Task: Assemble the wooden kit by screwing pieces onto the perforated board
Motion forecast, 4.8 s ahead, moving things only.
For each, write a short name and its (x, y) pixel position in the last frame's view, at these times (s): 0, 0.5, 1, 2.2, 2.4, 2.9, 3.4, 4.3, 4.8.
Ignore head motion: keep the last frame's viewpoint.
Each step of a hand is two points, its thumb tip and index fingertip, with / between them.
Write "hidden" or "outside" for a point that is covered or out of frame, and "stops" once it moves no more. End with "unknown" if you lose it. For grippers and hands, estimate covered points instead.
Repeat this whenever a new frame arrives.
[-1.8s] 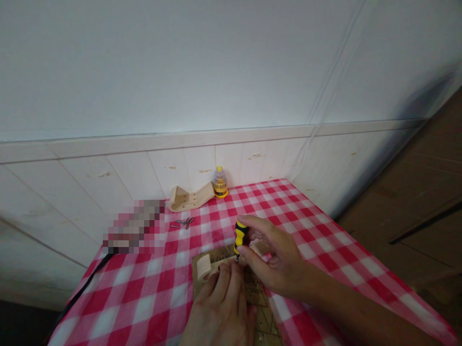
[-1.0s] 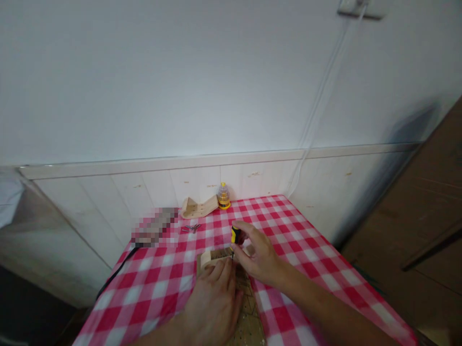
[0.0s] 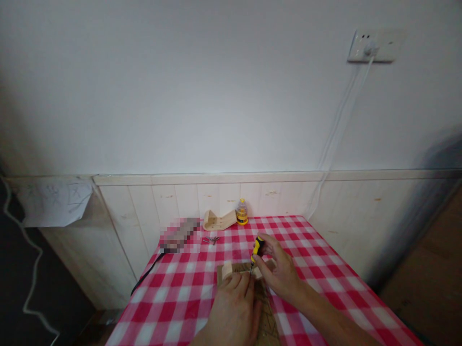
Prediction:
yellow and black screwdriver: (257, 250) (258, 250) (258, 249) (257, 254) (257, 253) (257, 251) (254, 255) (252, 255) (248, 259)
right hand: (258, 253)/(257, 234) (260, 255)/(260, 236) (257, 254)/(260, 236) (255, 255)/(258, 235) (256, 256)/(258, 236) (256, 257)/(259, 235) (252, 258)/(249, 238) (253, 258)/(246, 240) (252, 262)/(243, 243)

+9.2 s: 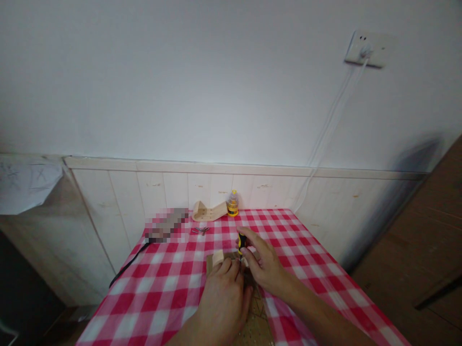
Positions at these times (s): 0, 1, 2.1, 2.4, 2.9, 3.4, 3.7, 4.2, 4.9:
right hand: (245, 248)/(236, 228) (248, 244)/(243, 224) (248, 244)/(247, 224) (246, 245)/(243, 224) stops

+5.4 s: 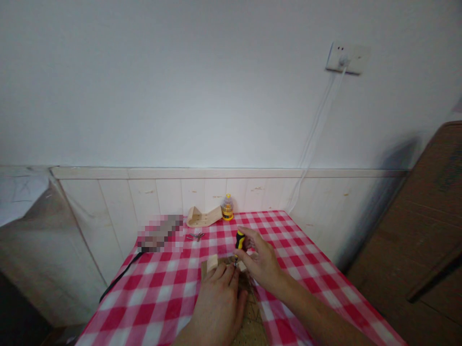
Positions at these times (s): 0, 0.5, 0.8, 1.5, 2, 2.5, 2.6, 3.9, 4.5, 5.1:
yellow and black screwdriver: (240, 242) (240, 243) (240, 242) (237, 244) (241, 242) (235, 249) (235, 250) (234, 251) (235, 246) (236, 247)
right hand: (238, 248)/(236, 227) (241, 250)/(236, 228) (239, 248)/(238, 228) (241, 250)/(235, 230) (239, 248)/(238, 229) (239, 255)/(231, 236) (240, 255)/(231, 237) (239, 255)/(229, 238) (238, 252)/(231, 234) (239, 253)/(232, 235)

